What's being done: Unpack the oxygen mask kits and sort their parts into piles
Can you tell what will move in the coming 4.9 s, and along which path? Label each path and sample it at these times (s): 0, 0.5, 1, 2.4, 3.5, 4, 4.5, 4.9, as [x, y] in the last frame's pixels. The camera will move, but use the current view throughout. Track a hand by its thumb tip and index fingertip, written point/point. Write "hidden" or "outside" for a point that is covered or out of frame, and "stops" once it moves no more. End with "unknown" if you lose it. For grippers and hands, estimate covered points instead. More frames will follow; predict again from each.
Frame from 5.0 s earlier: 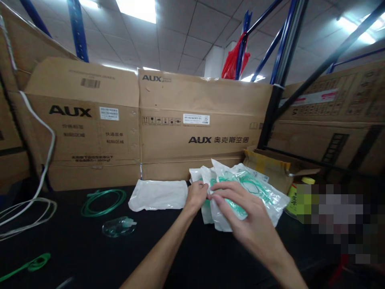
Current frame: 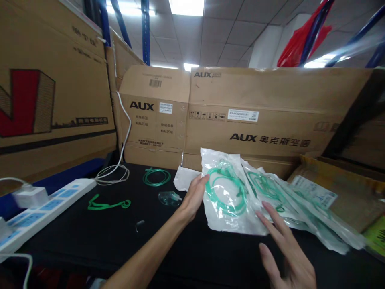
white and clear kit pouch: [229, 193] [220, 172] [223, 173] [190, 173] [200, 181] stops
coiled green oxygen tubing: [227, 191] [220, 174] [223, 177] [271, 232] hidden hidden [240, 250] [219, 254]
clear green oxygen mask: [229, 177] [223, 163] [223, 162] [243, 195] hidden hidden [206, 227] [190, 231]
green elastic strap: hidden hidden hidden [247, 204] hidden hidden [231, 221] [209, 221]
left hand: [211, 174]/[219, 175] [201, 168]/[209, 170] [207, 172]/[210, 181] [182, 168]/[182, 173] [210, 185]/[208, 179] [201, 178]/[199, 174] [217, 198]/[215, 197] [195, 236]/[199, 225]
right hand: [260, 243]/[256, 217] [237, 209]/[238, 210] [236, 197]/[236, 192] [284, 246]/[285, 233] unknown

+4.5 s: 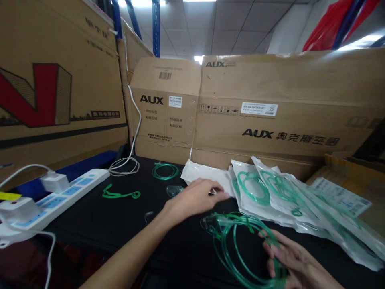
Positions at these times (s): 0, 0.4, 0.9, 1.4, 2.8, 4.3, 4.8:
coiled green oxygen tubing: [250, 250] [224, 251] [218, 247] [222, 251] [225, 249] stops
clear green oxygen mask: [214, 223] [191, 225] [191, 217] [198, 220] [187, 214] hidden hidden
green elastic strap: [241, 220] [217, 218] hidden hidden [197, 212] stops
left hand: [227, 195]/[224, 194] [202, 231]/[206, 221] [202, 221]/[204, 220] [206, 225]/[208, 223] [193, 213]/[193, 212] [215, 217]/[214, 213] [217, 216]/[216, 219]
right hand: [266, 244]/[259, 233] [238, 233]/[238, 217] [208, 222]/[206, 223] [212, 223]/[210, 229] [217, 221]/[218, 221] [221, 225]/[222, 224] [223, 225]/[222, 225]

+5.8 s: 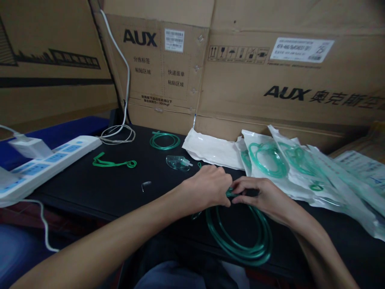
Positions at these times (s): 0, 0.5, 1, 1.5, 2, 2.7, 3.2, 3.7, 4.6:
coiled green oxygen tubing: [239, 229] [244, 218] [236, 151] [161, 136] [163, 140] stops
clear green oxygen mask: hidden [186, 207] [186, 207] [186, 207] [186, 207] [186, 207] [200, 192] [210, 183] [217, 182]
green elastic strap: [200, 166] [200, 166] [200, 166] [200, 166] [200, 166] [200, 166] [202, 173] [219, 198] [216, 192]
left hand: [228, 203]/[222, 188] [247, 197]/[229, 190] [226, 122]/[220, 136] [150, 125]/[148, 124] [156, 134]/[153, 135] [181, 143]/[176, 162] [219, 207]/[206, 193] [225, 197]/[225, 177] [219, 183]/[218, 188]
right hand: [231, 200]/[235, 200] [234, 191]/[246, 191] [286, 157]/[278, 148] [264, 162]/[255, 153] [252, 165]/[243, 159] [225, 179]/[221, 184] [211, 193]/[205, 187] [220, 189]/[217, 180] [217, 189]/[215, 171]

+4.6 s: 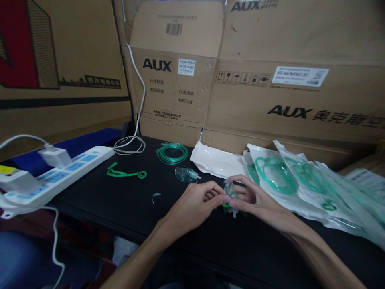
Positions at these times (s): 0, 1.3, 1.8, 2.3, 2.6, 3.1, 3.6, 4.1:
clear green oxygen mask: [232, 197] [253, 196] [245, 200] [244, 196] [243, 194] [244, 196] [266, 179] [251, 183]
green elastic strap: [227, 206] [228, 209] [237, 222] [237, 219] [234, 209] [234, 206] [245, 224] [149, 154]
left hand: [230, 197]/[229, 202] [207, 184]/[208, 190] [229, 199]/[229, 197] [222, 206]/[221, 207] [226, 205]/[224, 208] [224, 202]/[222, 211] [236, 213]/[233, 217] [127, 142]/[133, 149]
right hand: [229, 203]/[225, 185] [251, 192]/[243, 177] [238, 203]/[234, 188] unknown

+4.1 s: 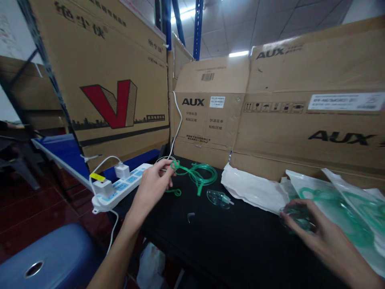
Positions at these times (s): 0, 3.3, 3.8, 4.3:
clear green oxygen mask: [298, 218] [264, 242] stops
green elastic strap: [189, 174] [177, 195] stops
right hand: [283, 212]/[287, 209] [260, 254]/[258, 234] unknown

